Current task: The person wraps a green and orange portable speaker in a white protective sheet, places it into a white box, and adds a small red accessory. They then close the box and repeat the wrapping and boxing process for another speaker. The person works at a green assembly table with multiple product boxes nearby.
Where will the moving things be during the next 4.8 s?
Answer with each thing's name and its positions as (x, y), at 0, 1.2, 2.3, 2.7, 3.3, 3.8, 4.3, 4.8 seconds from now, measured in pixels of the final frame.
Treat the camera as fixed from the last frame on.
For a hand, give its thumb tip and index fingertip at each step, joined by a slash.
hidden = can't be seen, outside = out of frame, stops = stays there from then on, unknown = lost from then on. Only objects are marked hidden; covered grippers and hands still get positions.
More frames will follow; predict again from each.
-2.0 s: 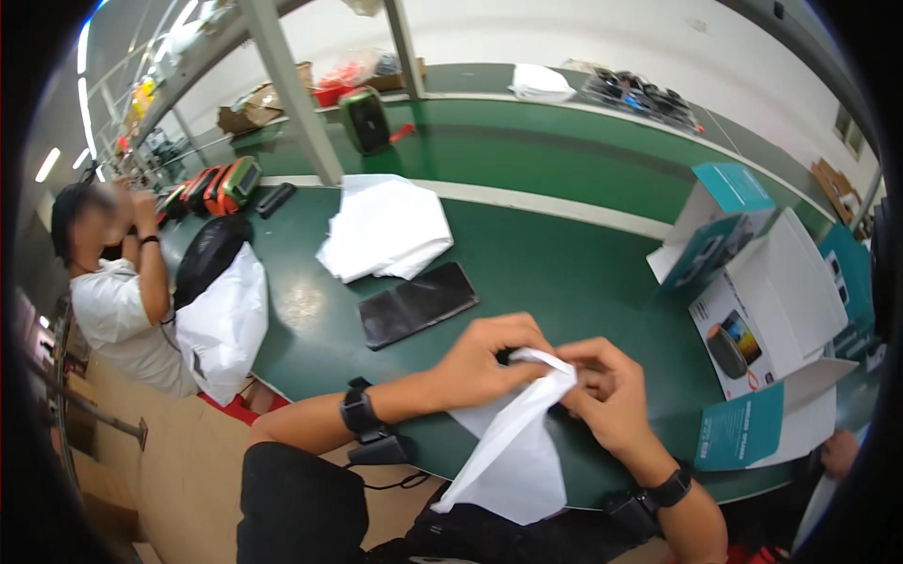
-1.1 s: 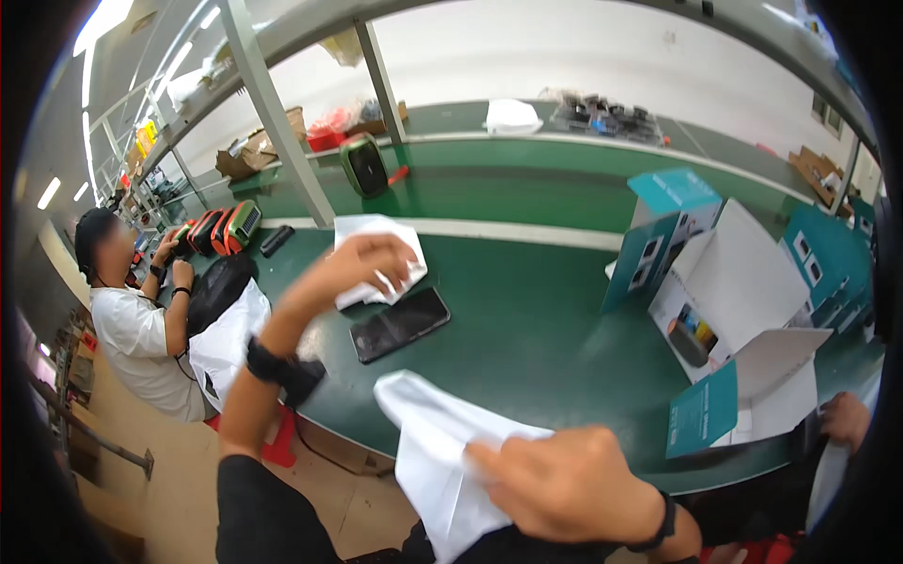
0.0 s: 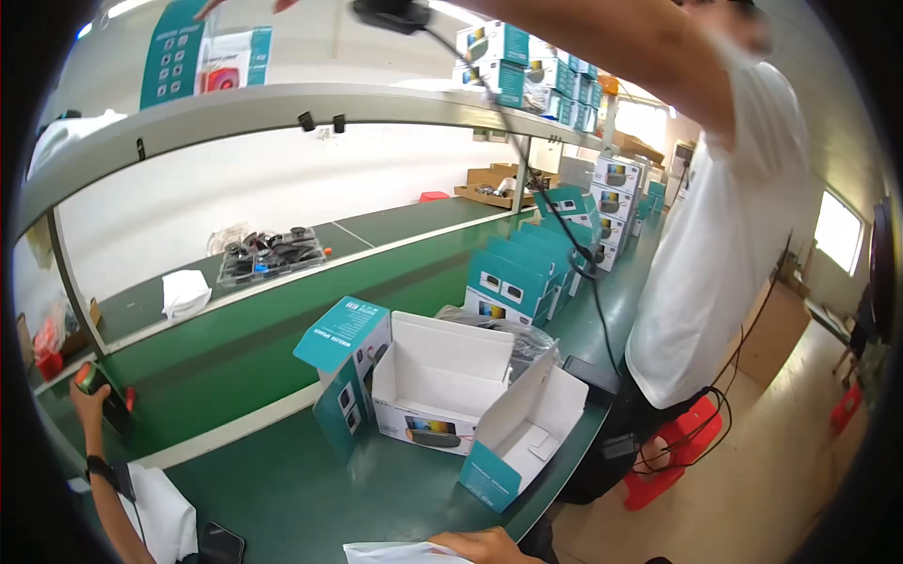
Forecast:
white protective bag: (402, 554) (408, 560) outside (285, 479) (307, 510) (319, 496) (332, 501) (320, 498)
green and orange portable speaker: (104, 398) (344, 492) (325, 490) (321, 491) (316, 492) (314, 493) (321, 496) (310, 497)
left hand: (103, 387)/(84, 368) (341, 512)/(260, 451) (336, 557)/(319, 549) (237, 458)/(230, 438) (281, 494)/(284, 488) (310, 508)/(300, 486) (370, 537)/(283, 467) (373, 547)/(317, 486)
right hand: outside outside outside (310, 436)/(307, 428) (330, 460)/(345, 472) (358, 478)/(356, 469) (366, 491)/(361, 474) (367, 498)/(357, 479)

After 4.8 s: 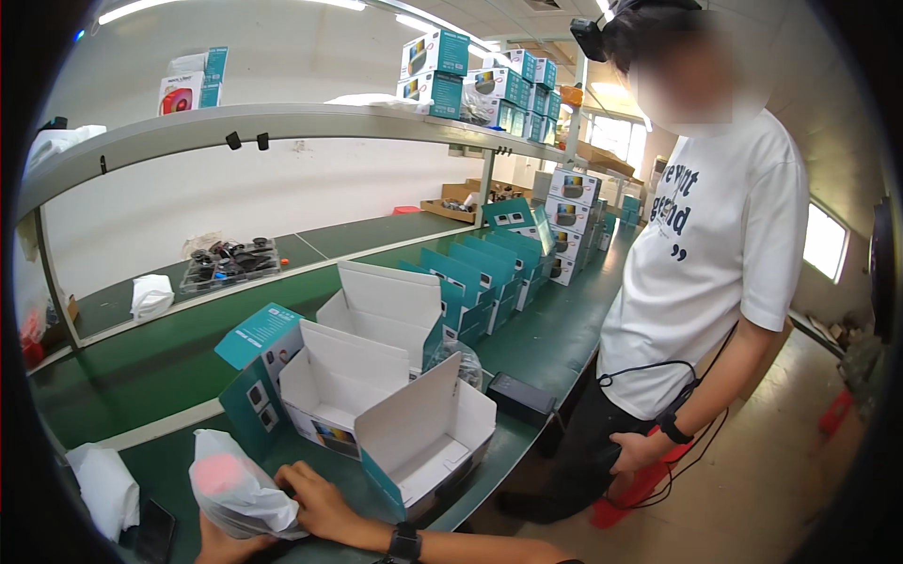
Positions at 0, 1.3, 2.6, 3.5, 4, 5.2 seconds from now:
white protective bag: (240, 491) (242, 478) (242, 474) (213, 504) (205, 539) outside
green and orange portable speaker: (233, 489) (260, 523) (243, 499) (220, 535) (223, 516) outside
left hand: (280, 542)/(238, 479) (227, 517)/(239, 519) (189, 483)/(220, 471) (175, 538)/(188, 510) (128, 474)/(142, 459) outside
right hand: (288, 498)/(278, 479) (289, 513)/(282, 477) (282, 528)/(283, 492) (244, 490)/(225, 478) (285, 500)/(268, 474) outside/(396, 526)

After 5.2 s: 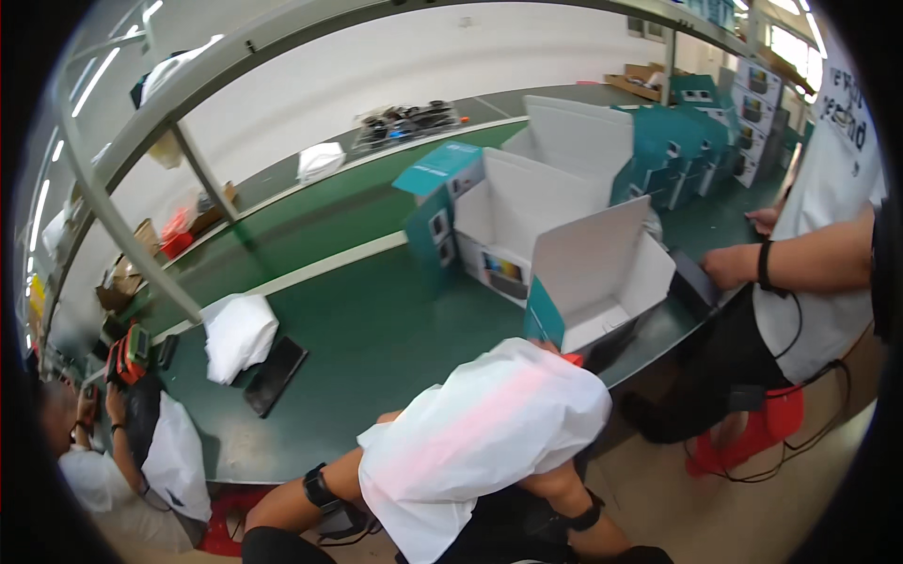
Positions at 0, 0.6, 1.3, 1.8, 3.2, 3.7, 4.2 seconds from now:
white protective bag: (480, 430) (532, 468) (370, 376) (350, 349) (387, 381) (403, 379) (444, 378)
green and orange portable speaker: (487, 423) (544, 471) (375, 371) (354, 346) hidden hidden (418, 369)
open teal and white product box: (600, 282) (660, 403) hidden hidden hidden hidden hidden
left hand: (441, 447)/(476, 421) (489, 472)/(502, 462) (369, 403)/(393, 405) (337, 405)/(354, 398) (459, 386)/(388, 369) (486, 407)/(396, 382) (469, 428)/(384, 363)
right hand: (475, 467)/(532, 370) (599, 417)/(606, 394) (536, 476)/(534, 481) (675, 337)/(680, 337) unknown

